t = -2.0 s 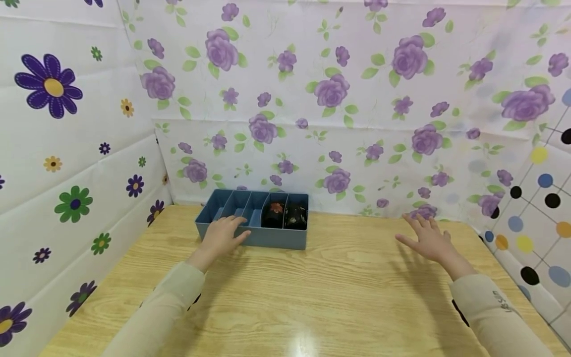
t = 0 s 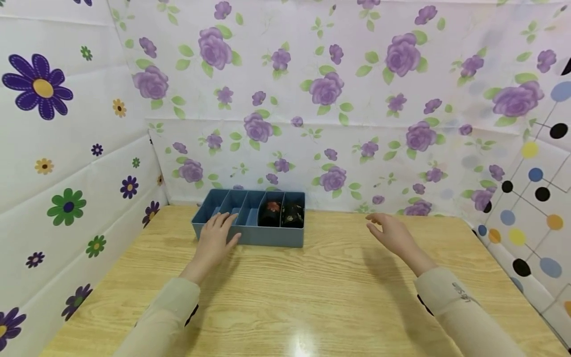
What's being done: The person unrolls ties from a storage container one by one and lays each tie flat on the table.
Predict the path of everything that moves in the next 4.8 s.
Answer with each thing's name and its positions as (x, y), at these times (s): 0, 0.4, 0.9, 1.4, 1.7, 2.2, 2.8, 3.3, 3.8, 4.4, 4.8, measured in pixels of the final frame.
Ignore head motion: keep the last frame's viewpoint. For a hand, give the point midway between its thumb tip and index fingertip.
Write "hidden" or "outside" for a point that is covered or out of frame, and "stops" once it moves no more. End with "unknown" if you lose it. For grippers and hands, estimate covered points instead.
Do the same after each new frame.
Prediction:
right hand: (361, 220) (340, 216) (316, 213) (297, 211) (284, 209) (274, 202) (263, 207) (263, 213) stops

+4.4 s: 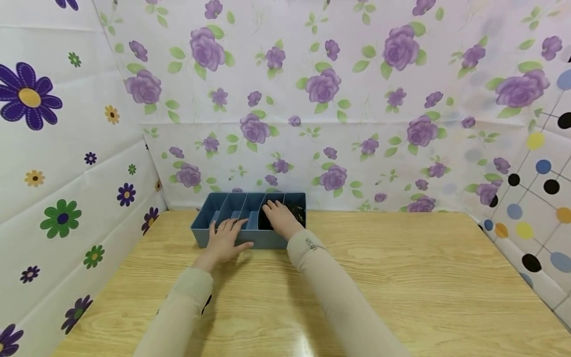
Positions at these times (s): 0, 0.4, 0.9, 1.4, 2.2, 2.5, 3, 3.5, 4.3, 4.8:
black tie with red flowers: (266, 218) (266, 217) (266, 218) (266, 218) (267, 218) (267, 218) (268, 217) (268, 217) (276, 217) (282, 227)

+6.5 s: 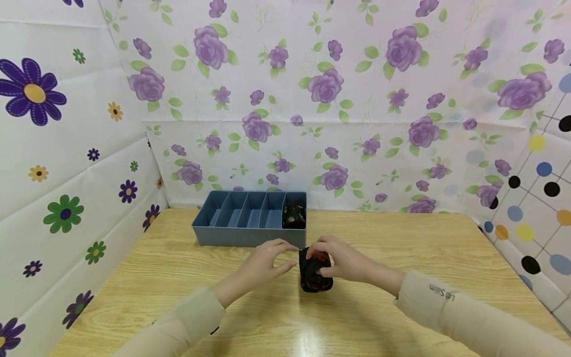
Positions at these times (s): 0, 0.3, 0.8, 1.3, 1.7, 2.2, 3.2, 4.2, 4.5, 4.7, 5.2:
black tie with red flowers: (315, 272) (317, 278) (318, 287) (319, 289) (318, 288) (318, 293) (323, 295) (319, 295) (316, 295) (315, 295) (308, 292)
left hand: (294, 255) (303, 263) (308, 273) (309, 276) (308, 278) (304, 285) (302, 301) (300, 297) (297, 296) (295, 296) (286, 293)
right hand: (308, 263) (310, 268) (314, 277) (316, 281) (315, 278) (318, 286) (321, 289) (321, 289) (319, 290) (318, 289) (312, 285)

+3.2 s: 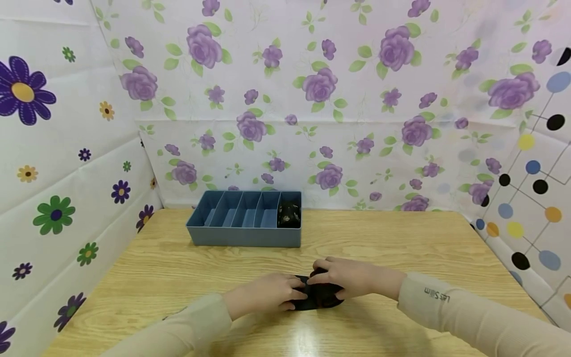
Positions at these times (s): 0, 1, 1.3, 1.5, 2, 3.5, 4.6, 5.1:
black tie with red flowers: (318, 294) (314, 294) (311, 294) (310, 294) (303, 291) (305, 289) stops
left hand: (297, 300) (295, 296) (292, 295) (290, 295) (281, 292) (290, 295) unknown

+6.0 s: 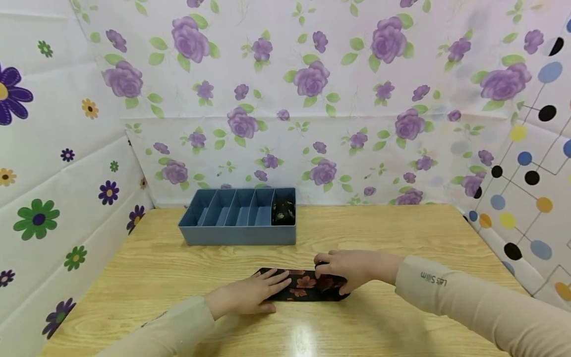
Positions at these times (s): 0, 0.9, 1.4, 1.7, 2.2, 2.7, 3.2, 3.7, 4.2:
black tie with red flowers: (305, 286) (301, 285) (300, 284) (298, 283) (291, 281) (288, 280) (291, 280) (303, 279) (303, 279)
right hand: (324, 284) (322, 282) (325, 280) (321, 280) (317, 277) stops

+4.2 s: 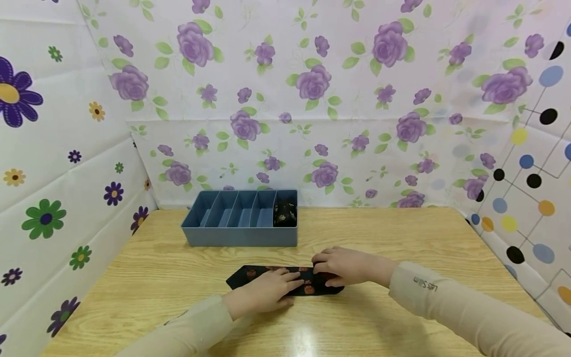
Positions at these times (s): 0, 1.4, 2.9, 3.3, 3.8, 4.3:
right hand: (315, 277) (325, 277) (338, 275) (341, 276) (345, 276) (347, 274)

